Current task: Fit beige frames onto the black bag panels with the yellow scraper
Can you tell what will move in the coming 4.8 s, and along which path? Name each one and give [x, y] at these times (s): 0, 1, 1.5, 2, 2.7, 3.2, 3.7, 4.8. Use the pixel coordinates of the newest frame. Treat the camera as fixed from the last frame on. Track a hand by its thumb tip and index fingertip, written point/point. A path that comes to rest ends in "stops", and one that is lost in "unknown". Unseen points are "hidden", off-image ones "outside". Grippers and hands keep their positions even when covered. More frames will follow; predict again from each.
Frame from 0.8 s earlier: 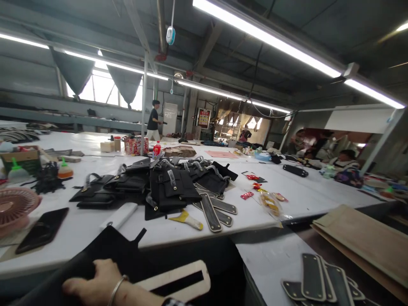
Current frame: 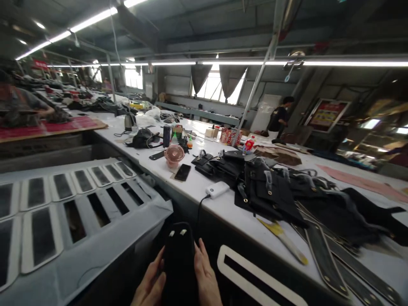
black bag panel: [179, 265] [191, 293] [187, 292] [182, 292] [182, 283] [187, 294] [192, 297] [181, 289]
left hand: [161, 267]/[165, 250] [183, 279]/[187, 266] [168, 286]/[171, 257] [168, 238]/[188, 241] [168, 240]/[189, 259] [193, 253]/[187, 258] [193, 249]/[194, 256] [180, 242]/[182, 240]
right hand: [199, 251]/[192, 240] [206, 274]/[197, 294] [200, 295]/[202, 268] unknown

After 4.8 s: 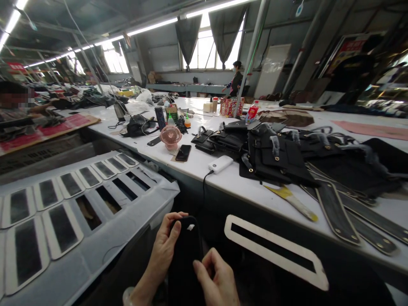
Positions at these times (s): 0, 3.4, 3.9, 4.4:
black bag panel: [185, 262] hidden [167, 261] [172, 256]

